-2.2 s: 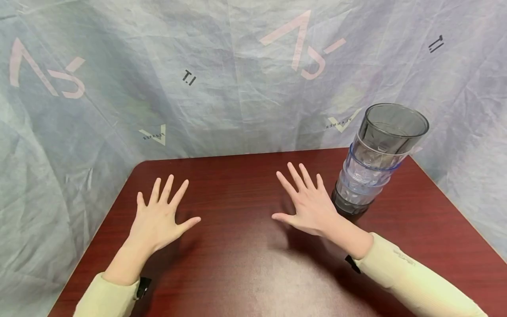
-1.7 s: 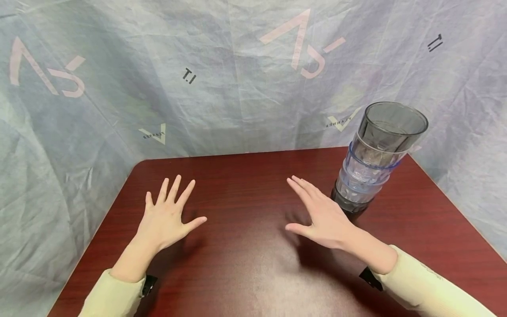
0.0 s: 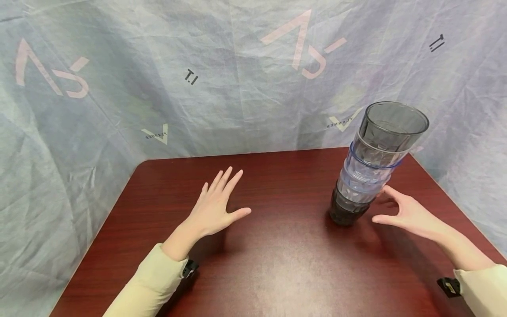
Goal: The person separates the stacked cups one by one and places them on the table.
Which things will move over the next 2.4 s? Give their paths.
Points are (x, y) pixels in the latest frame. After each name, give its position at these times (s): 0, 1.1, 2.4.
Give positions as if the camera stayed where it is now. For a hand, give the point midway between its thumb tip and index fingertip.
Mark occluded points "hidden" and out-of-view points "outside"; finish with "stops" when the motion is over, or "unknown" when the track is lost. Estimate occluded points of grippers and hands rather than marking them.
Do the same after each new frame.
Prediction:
left hand: (247, 190) (310, 127) (374, 122)
right hand: (374, 205) (353, 207) (350, 207)

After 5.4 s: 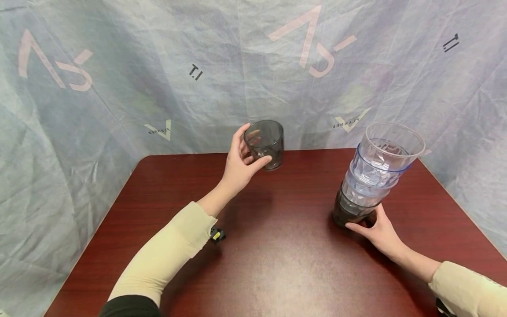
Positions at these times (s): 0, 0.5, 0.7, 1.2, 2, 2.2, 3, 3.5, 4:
smoky gray cup: (265, 144) (232, 164) (223, 165) (218, 172) stops
left hand: (261, 140) (229, 161) (220, 162) (216, 169) (213, 165) (213, 156) (298, 139) (360, 144) (384, 145)

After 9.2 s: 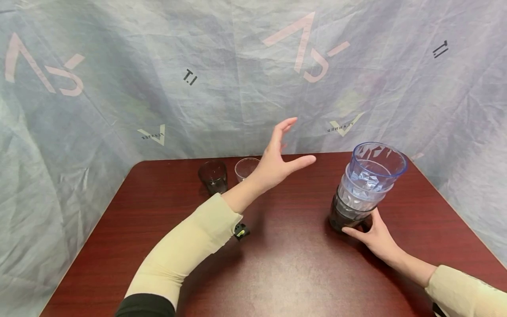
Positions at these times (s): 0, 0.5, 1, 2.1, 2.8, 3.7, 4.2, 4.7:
blue translucent cup: (375, 168) (375, 168) (375, 168) (374, 165) (374, 152) (311, 138) (296, 157) (287, 170)
left hand: (305, 137) (354, 148) (369, 164) (369, 165) (366, 149) (306, 137) (293, 155) (286, 166)

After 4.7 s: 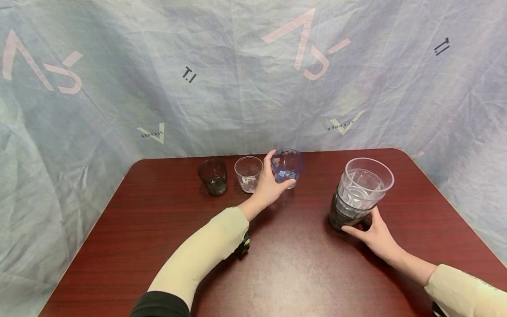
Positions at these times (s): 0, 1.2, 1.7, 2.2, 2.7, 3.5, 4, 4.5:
left hand: (286, 165) (284, 167) (285, 150) (319, 153) (358, 175) (367, 179) stops

